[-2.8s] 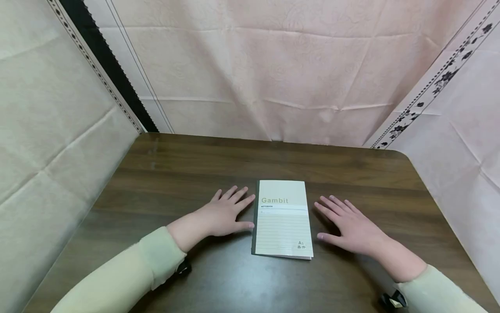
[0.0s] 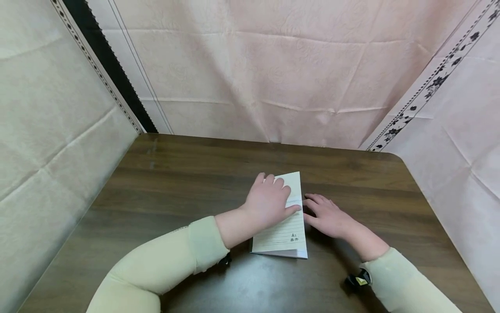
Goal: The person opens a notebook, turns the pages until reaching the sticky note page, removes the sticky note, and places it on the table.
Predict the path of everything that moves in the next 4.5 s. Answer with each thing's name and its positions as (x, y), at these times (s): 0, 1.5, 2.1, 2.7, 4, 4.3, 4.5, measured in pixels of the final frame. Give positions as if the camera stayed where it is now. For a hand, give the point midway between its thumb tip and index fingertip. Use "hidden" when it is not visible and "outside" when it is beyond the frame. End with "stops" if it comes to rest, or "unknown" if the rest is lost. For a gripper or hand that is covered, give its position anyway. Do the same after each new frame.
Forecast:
white lined notebook: (281, 226) (276, 220) (259, 216) (252, 217) stops
left hand: (290, 202) (261, 183) (222, 186) (203, 207) (238, 205) (251, 205) (252, 206)

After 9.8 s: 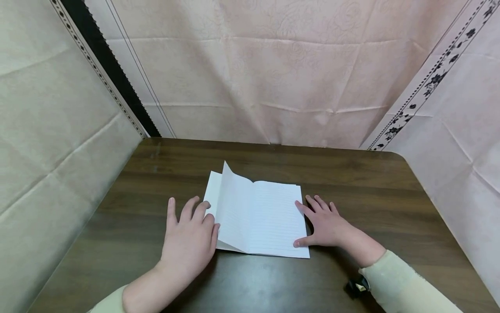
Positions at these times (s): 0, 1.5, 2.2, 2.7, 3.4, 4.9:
left hand: (208, 227) (189, 246) (198, 232) (228, 224) (254, 212) (254, 212)

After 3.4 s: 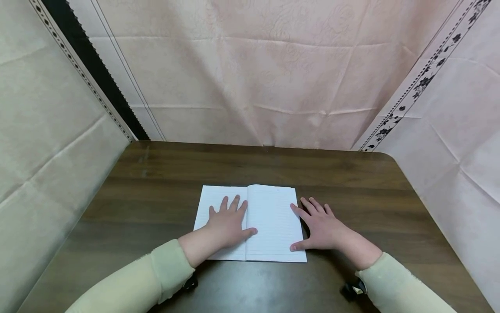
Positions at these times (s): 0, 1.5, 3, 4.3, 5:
left hand: (249, 216) (249, 216) (262, 254) (246, 249) (224, 246)

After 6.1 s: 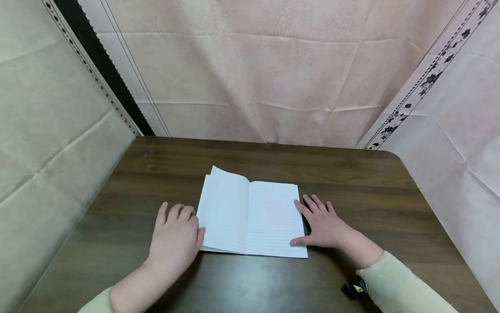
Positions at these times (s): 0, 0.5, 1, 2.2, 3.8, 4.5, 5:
left hand: (195, 229) (190, 237) (191, 242) (247, 211) unknown

